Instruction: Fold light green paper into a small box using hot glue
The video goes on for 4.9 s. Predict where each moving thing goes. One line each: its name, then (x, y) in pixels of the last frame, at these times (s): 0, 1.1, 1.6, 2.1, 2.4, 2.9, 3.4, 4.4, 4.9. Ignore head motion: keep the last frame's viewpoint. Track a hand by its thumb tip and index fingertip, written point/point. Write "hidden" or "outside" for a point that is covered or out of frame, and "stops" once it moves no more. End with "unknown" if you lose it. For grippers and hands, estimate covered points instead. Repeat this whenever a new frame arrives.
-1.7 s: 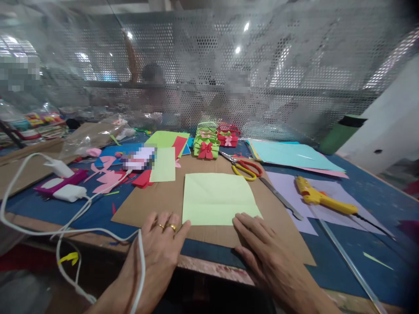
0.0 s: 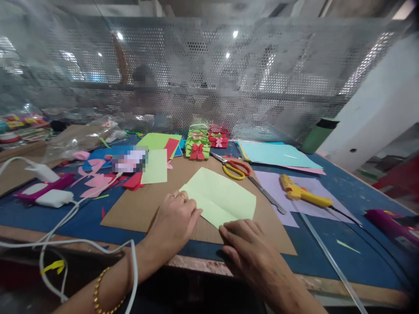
right hand: (224, 244)/(218, 237) (227, 246)/(219, 234) (233, 239)/(227, 233) (222, 228)/(222, 231) (220, 217)/(228, 229) (221, 220)/(229, 230) (238, 222)/(247, 232) (224, 241)/(224, 234) (227, 239)/(224, 229)

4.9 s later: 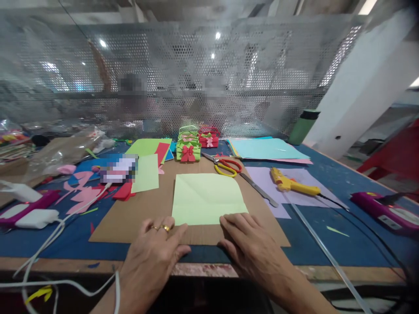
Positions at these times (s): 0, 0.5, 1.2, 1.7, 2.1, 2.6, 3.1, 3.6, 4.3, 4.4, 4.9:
light green paper sheet: (208, 198) (209, 197) (220, 207) (211, 228) (204, 217) (199, 212) (201, 208) stops
left hand: (186, 239)/(189, 225) (226, 255)/(220, 217) (229, 262)/(216, 210) (174, 232)/(190, 243) (156, 224)/(180, 211) (166, 227)/(174, 229) (172, 204)/(173, 192) (169, 211)/(178, 201) (178, 215)/(179, 208) (178, 214)/(178, 208) (176, 210)/(173, 206)
right hand: (223, 238)/(219, 228) (230, 236)/(223, 235) (242, 209)/(260, 188) (265, 236)/(252, 210) (233, 234)/(223, 228) (242, 234)/(229, 234) (236, 219)/(236, 214) (237, 219)/(233, 218) (230, 224)/(232, 222) (230, 224)/(232, 222) (230, 229)/(232, 222)

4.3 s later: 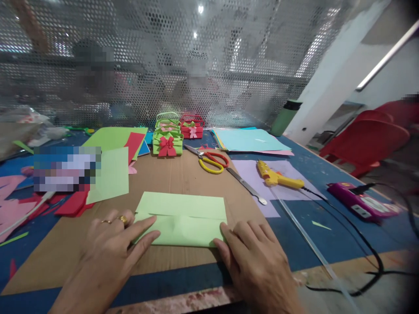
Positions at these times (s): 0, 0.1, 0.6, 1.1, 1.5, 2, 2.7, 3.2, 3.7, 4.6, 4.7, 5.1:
left hand: (153, 230)/(156, 218) (153, 230)/(153, 218) (150, 224)/(147, 217) (143, 223)/(142, 223) (138, 224)/(144, 222) (139, 222)/(143, 221) (140, 222)/(143, 223) (151, 223)/(145, 221) (141, 234)/(170, 218) (150, 235)/(184, 220) (149, 235)/(183, 221) (148, 232)/(183, 214)
right hand: (219, 236)/(220, 231) (219, 236)/(220, 230) (218, 240)/(220, 229) (218, 241)/(220, 227) (219, 241)/(220, 227) (218, 242)/(220, 226) (218, 242)/(220, 226) (217, 240)/(220, 228) (221, 236)/(221, 229) (176, 306)/(186, 243) (181, 304)/(191, 241) (188, 294)/(199, 236)

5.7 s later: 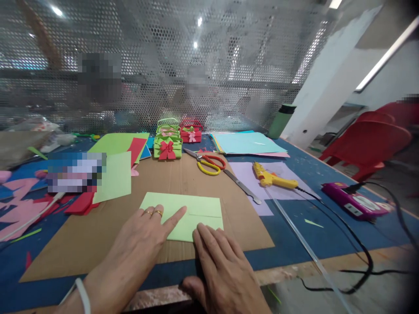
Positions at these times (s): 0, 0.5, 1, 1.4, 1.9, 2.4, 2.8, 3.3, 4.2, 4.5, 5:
left hand: (153, 225)/(184, 208) (155, 225)/(184, 208) (154, 227)/(184, 209) (153, 225)/(184, 208) (156, 224)/(183, 206) (158, 226)/(183, 206) (188, 262)/(192, 227) (166, 276)/(170, 229) (177, 306)/(172, 237) (138, 275)/(133, 230) (168, 285)/(162, 233)
right hand: (183, 280)/(194, 233) (184, 279)/(194, 232) (186, 274)/(195, 231) (188, 273)/(195, 232) (214, 273)/(219, 234) (182, 275)/(192, 222) (179, 293)/(193, 224) (182, 294)/(191, 222) (184, 286)/(191, 221) (181, 290)/(189, 220) (194, 275)/(195, 220)

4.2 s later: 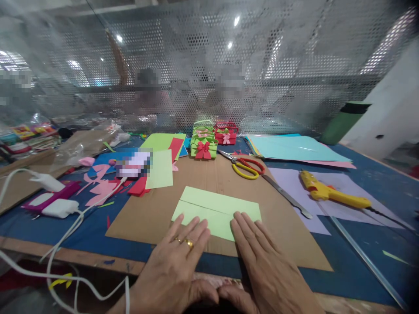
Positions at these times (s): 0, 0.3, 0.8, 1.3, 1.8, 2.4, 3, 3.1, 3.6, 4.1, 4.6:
light green paper sheet: (217, 212) (217, 213) (219, 216) (228, 221) stops
left hand: (219, 298)/(212, 233) (183, 258)/(177, 219) (209, 276)/(203, 227) (223, 295)/(213, 241) (228, 284)/(214, 240) (210, 223)/(207, 224) (248, 231)/(241, 240) (252, 234)/(243, 242) (249, 238)/(242, 241) (220, 235)/(216, 239) (188, 236)/(183, 242)
right hand: (223, 283)/(234, 221) (220, 285)/(232, 220) (233, 275)/(235, 221) (237, 285)/(238, 245) (260, 235)/(269, 249) (253, 232)/(261, 238) (265, 226)/(269, 240) (265, 225)/(267, 238) (262, 225)/(265, 236) stops

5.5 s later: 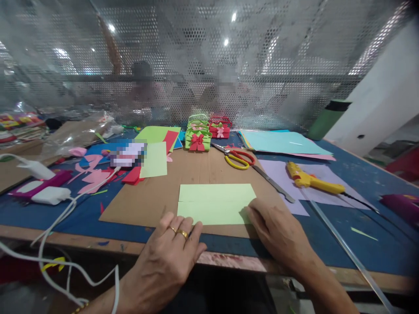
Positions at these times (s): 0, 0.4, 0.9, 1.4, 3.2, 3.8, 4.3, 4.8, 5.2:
light green paper sheet: (217, 204) (217, 204) (217, 205) (219, 204) (213, 225) (220, 203) (222, 195) (219, 198) (218, 195)
left hand: (200, 241)/(203, 223) (182, 237)/(181, 215) (228, 269)/(228, 217) (229, 252)/(223, 208) (182, 203)/(198, 206) (163, 219)/(191, 208) (195, 182)/(188, 194) (194, 182)/(191, 173) (193, 180)/(193, 174)
right hand: (247, 209)/(253, 220) (248, 209)/(253, 219) (255, 219)/(265, 224) (229, 246)/(227, 216) (260, 230)/(248, 237) (267, 224)/(268, 239) (259, 203)/(269, 220) (253, 206)/(252, 200) (245, 211)/(245, 207)

